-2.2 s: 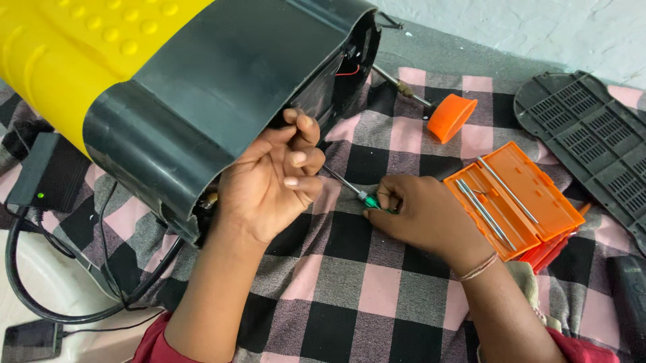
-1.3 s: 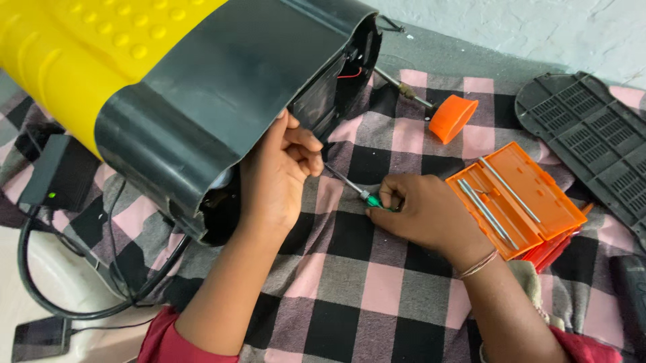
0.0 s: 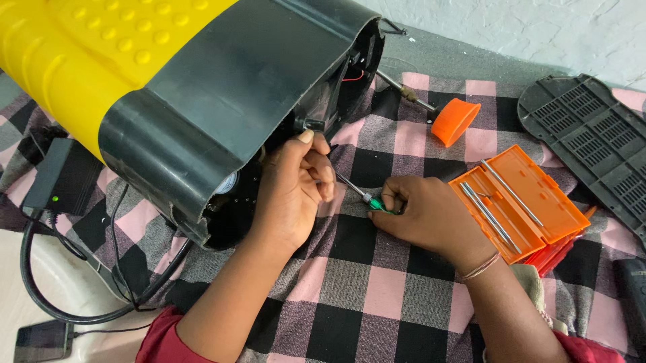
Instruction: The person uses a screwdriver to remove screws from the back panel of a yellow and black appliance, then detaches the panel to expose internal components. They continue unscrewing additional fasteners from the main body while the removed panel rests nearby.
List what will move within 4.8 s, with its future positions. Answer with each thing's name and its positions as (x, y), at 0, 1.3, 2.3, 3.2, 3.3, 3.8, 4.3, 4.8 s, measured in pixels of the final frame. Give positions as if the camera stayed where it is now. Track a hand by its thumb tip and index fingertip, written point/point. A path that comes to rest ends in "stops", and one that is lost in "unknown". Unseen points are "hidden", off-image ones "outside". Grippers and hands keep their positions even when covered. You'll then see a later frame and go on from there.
green-handled screwdriver: (374, 203) (359, 197) (357, 198) (405, 205) (412, 201) (428, 146) (419, 153) (405, 159)
left hand: (308, 135)/(326, 149) (495, 185)/(478, 185) (494, 169)/(493, 165) (412, 123)/(418, 117) (404, 118)/(410, 113) (417, 126)/(412, 107) (378, 159)/(353, 144) (345, 130)/(352, 128)
right hand: (373, 215)/(400, 217) (368, 208)/(372, 181) (364, 216)/(373, 188) (405, 201)/(409, 196) (419, 196)/(424, 192) (450, 158)/(442, 151) (443, 162)/(425, 154) (422, 176)/(415, 168)

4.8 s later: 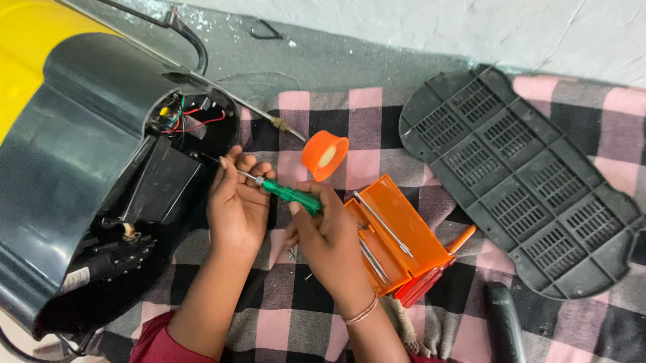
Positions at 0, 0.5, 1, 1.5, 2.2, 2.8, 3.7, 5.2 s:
green-handled screwdriver: (278, 190) (278, 188) (276, 188) (256, 189) (263, 189) (258, 194) (245, 202) (262, 194)
left hand: (225, 160)/(240, 148) (226, 164)/(237, 157) (223, 162)/(232, 161) (210, 165)/(235, 152) (211, 159)/(237, 162) (203, 154)/(233, 147) (194, 158)/(224, 138) (200, 161)/(226, 150)
right hand: (293, 208)/(296, 191) (296, 209)/(295, 190) (293, 207)/(294, 195) (279, 215)/(283, 195) (285, 207)/(290, 200) (285, 214)/(285, 194) (270, 211)/(282, 206) (288, 199)/(293, 199)

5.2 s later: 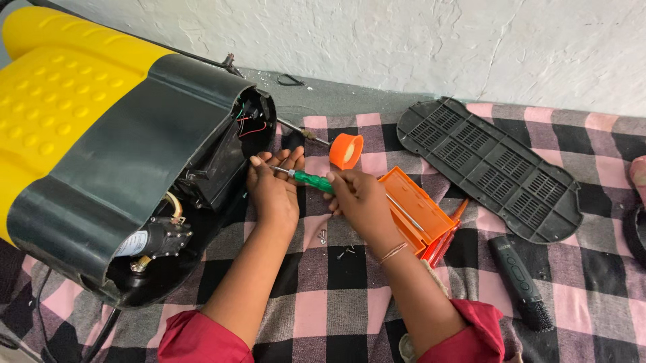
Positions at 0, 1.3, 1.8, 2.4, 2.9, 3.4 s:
left hand: (250, 156)/(269, 154) (251, 154)/(266, 149) (255, 152)/(274, 150) (260, 150)/(279, 146) (262, 154)/(280, 147) (261, 157)/(280, 152)
right hand: (330, 176)/(327, 185) (326, 177)/(326, 184) (322, 190)/(322, 163) (327, 183)/(329, 161) (331, 181)/(330, 171) (339, 171)/(333, 172)

